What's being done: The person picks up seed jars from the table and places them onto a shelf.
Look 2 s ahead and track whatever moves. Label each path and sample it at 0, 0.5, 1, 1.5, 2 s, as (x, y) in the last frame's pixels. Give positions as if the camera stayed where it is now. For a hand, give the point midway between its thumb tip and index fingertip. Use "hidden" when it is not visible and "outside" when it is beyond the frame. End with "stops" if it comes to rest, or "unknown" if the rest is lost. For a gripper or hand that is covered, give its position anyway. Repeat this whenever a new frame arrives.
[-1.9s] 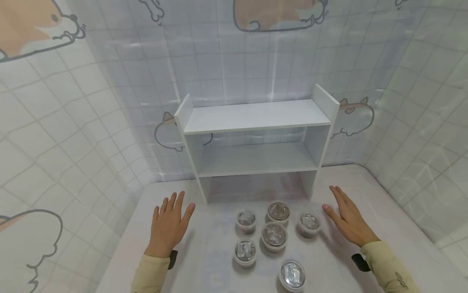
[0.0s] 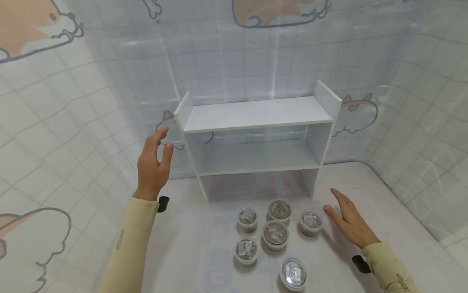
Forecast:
left hand: (160, 136) (165, 113) (171, 108) stops
right hand: (325, 199) (324, 202) (317, 207) (309, 214) (306, 220)

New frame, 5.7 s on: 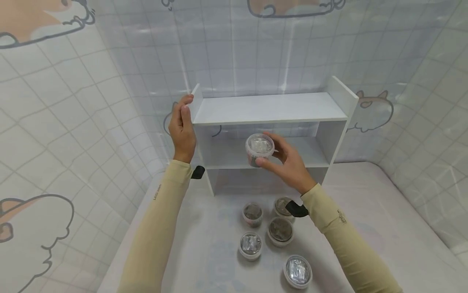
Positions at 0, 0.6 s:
clear seed jar with black and red label: (260, 150) (247, 122)
right hand: (255, 147) (242, 119)

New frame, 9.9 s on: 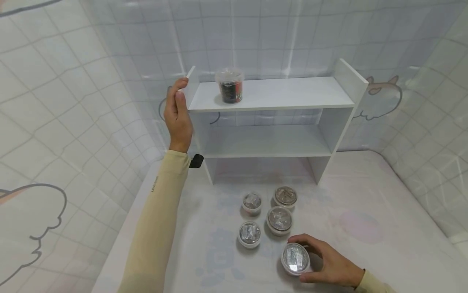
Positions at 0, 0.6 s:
clear seed jar with red label: (295, 259) (294, 248)
right hand: (290, 261) (288, 249)

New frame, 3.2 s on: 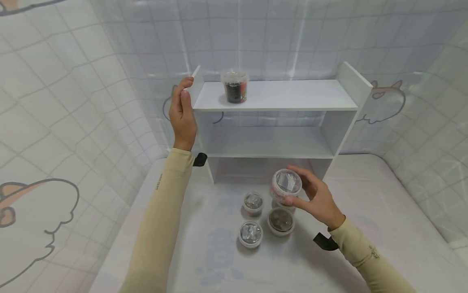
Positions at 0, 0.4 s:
clear seed jar with red label: (285, 186) (292, 168)
right hand: (283, 185) (290, 167)

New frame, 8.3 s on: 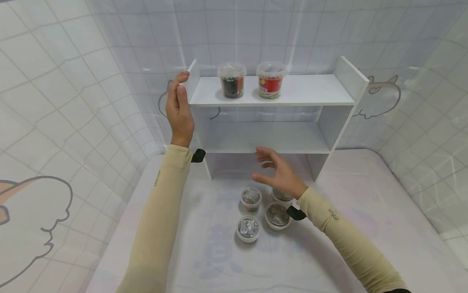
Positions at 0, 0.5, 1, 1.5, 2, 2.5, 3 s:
right hand: (249, 163) (246, 178) (246, 188) (245, 195) stops

